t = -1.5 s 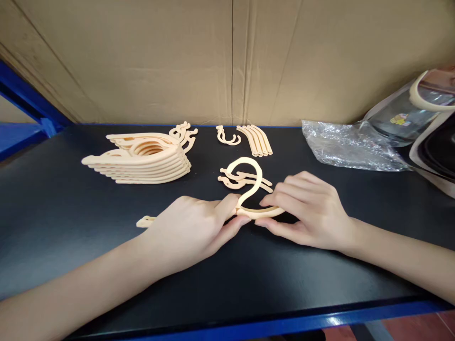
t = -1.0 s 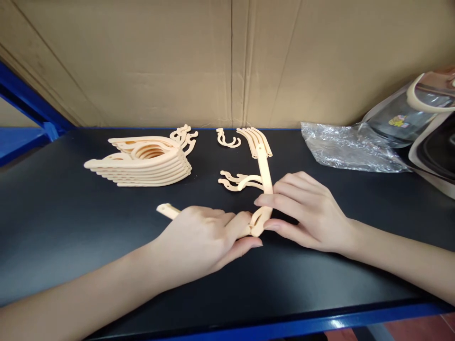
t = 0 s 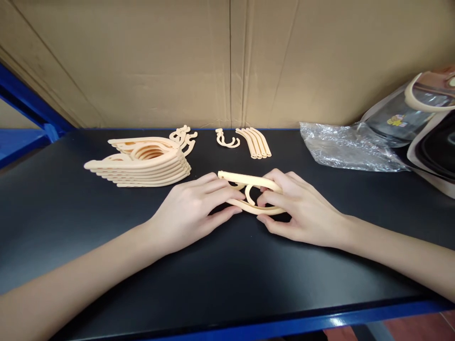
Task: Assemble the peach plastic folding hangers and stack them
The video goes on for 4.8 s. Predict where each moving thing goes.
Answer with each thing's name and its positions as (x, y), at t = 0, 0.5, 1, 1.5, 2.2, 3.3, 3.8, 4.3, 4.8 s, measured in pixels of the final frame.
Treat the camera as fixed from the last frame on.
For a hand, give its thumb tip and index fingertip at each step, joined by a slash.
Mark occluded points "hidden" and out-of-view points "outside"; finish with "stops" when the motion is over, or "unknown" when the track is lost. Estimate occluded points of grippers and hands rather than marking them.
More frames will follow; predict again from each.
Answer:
peach folding hanger body with hook: (255, 193) (272, 163) (260, 175) (252, 183) (254, 191) (255, 186) stops
peach curved hanger clip: (236, 186) (250, 180) (220, 224) (223, 227) (207, 213) (219, 191) (215, 196) (219, 201) (219, 203)
peach curved hanger clip: (240, 189) (247, 186) (212, 212) (211, 237) (169, 260) stops
left hand: (239, 207)/(245, 202) (233, 199)/(242, 179) (230, 197)/(232, 194) (228, 203)/(208, 205) (213, 203)/(202, 206) (224, 192)/(207, 211) (233, 195)/(205, 215) (234, 209)/(210, 217) (232, 209)/(209, 219)
right hand: (263, 214)/(265, 212) (277, 182)/(278, 181) (269, 192)/(269, 192) (265, 194)/(264, 197) (262, 218)/(273, 205) (267, 204)/(265, 206) (265, 206)/(262, 205) stops

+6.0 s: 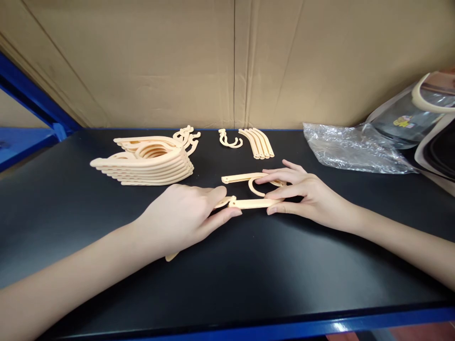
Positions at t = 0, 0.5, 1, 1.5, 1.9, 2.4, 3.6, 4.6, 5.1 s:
peach folding hanger body with hook: (255, 191) (255, 192) (254, 193) (254, 195) (254, 196) (254, 195) (256, 200) (230, 228) (226, 223)
peach curved hanger clip: (223, 203) (223, 204) (224, 210) (223, 214) (222, 217) (222, 218) (243, 218) (222, 201) (233, 188)
left hand: (236, 209)/(210, 215) (238, 210)/(211, 217) (238, 212)/(209, 210) (235, 212)/(209, 213) (235, 217)/(209, 216) (233, 220)/(211, 218) (237, 239)/(253, 218) (230, 205)/(241, 193) (226, 190)/(239, 186)
right hand: (268, 211)/(260, 208) (269, 211)/(260, 206) (269, 215)/(261, 210) (269, 215)/(262, 213) (269, 217)/(263, 216) (269, 217)/(264, 214) (267, 216)/(266, 203) (269, 232)/(245, 225) (269, 242)/(255, 240)

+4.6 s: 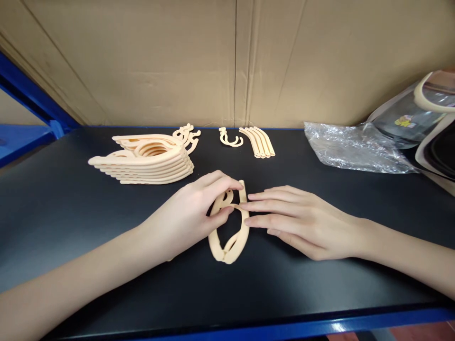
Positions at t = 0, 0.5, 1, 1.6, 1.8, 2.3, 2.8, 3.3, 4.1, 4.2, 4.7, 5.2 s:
peach folding hanger body with hook: (231, 227) (228, 222) (232, 210) (234, 196) (239, 197) (228, 204) (218, 205) (224, 203) (218, 192) (218, 190) stops
peach curved hanger clip: (223, 201) (234, 187) (232, 184) (239, 172) (240, 172) (232, 179) (231, 191) (239, 186) (228, 178) (226, 174) (219, 166) (221, 167)
peach curved hanger clip: (172, 257) (172, 257) (209, 242) (257, 223) (257, 225) (282, 210) (280, 182) (267, 200) (270, 201) (269, 201) (265, 207) (266, 209)
left hand: (231, 205)/(243, 192) (227, 190)/(240, 185) (181, 223)/(193, 237) (233, 254)/(247, 278) (232, 205)/(246, 200) (219, 191)/(219, 190) (215, 187)/(227, 187) (241, 218)/(243, 217) (248, 212)/(251, 200) (249, 214)/(254, 198) (247, 215)/(257, 210) (247, 215)/(252, 213)
right hand: (271, 231)/(247, 225) (270, 242)/(256, 239) (269, 208)/(257, 208) (269, 205)/(256, 201) (264, 228)/(261, 218) (277, 212)/(282, 218) (274, 188)/(272, 187) (271, 205)/(258, 205) (269, 209)/(261, 213) (268, 208)/(259, 212) (268, 214)/(260, 219) (267, 217)/(257, 208)

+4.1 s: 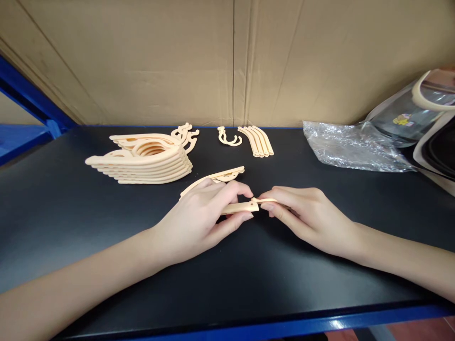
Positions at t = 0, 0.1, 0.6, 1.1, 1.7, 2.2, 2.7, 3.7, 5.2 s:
peach folding hanger body with hook: (217, 191) (217, 189) (215, 186) (215, 186) (215, 185) (217, 185) (217, 185) (217, 186) (225, 206)
peach curved hanger clip: (226, 177) (225, 173) (217, 165) (219, 166) (219, 164) (217, 161) (217, 161) (219, 164) (224, 169)
peach curved hanger clip: (268, 200) (268, 200) (264, 206) (264, 208) (261, 204) (261, 206) (262, 205) (263, 216) (259, 215)
left hand: (246, 211)/(249, 199) (247, 213)/(252, 197) (246, 214)/(255, 209) (246, 214)/(251, 212) (247, 216)/(256, 202) (248, 219)/(255, 210) (246, 218)/(256, 207) (247, 220)/(252, 221) (233, 199)/(235, 187)
right hand: (268, 208)/(260, 212) (267, 207)/(258, 211) (266, 213)/(258, 218) (265, 216)/(255, 207) (269, 208)/(267, 219) (267, 210)/(268, 221) (268, 211)/(273, 224) (262, 227)/(274, 222) (271, 230)/(268, 235)

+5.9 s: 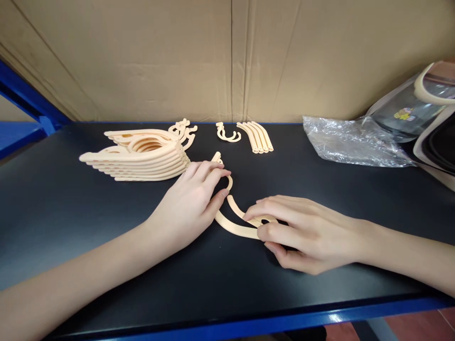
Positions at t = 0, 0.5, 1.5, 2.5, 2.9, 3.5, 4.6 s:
peach folding hanger body with hook: (229, 204) (230, 199) (260, 217) (254, 206) (253, 196) (253, 198) (247, 190)
peach curved hanger clip: (220, 162) (218, 164) (241, 205) (238, 213) (234, 201) (235, 206) (230, 197)
peach curved hanger clip: (250, 218) (253, 209) (258, 194) (241, 193) (235, 186) (240, 189) hidden
left hand: (226, 187)/(230, 179) (201, 190)/(231, 180) (227, 202)/(236, 191) (243, 225)/(250, 181) (237, 210)/(247, 174) (242, 214)/(253, 174) (237, 206)/(251, 160)
right hand: (271, 240)/(265, 243) (276, 216)/(261, 230) (273, 189)/(268, 190) (261, 214)/(254, 200) (258, 221)/(253, 176) (266, 191)/(253, 178) (270, 191)/(263, 193)

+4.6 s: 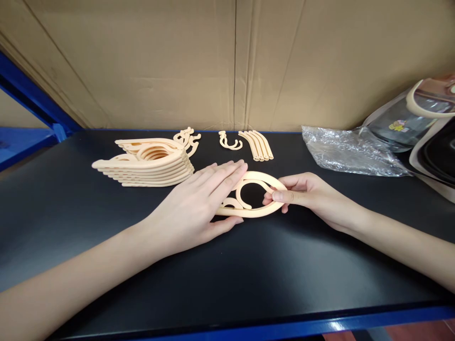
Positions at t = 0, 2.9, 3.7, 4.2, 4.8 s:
peach folding hanger body with hook: (247, 196) (142, 148) stops
peach curved hanger clip: (231, 203) (122, 152) stops
left hand: (237, 212)/(251, 168) (135, 155)/(138, 126) (134, 163)/(137, 131) (134, 162)/(136, 131) (206, 202)/(225, 188)
right hand: (269, 198)/(263, 200) (276, 171)/(260, 193) (277, 173)/(260, 194) (275, 175)/(260, 196) (236, 166)/(231, 165)

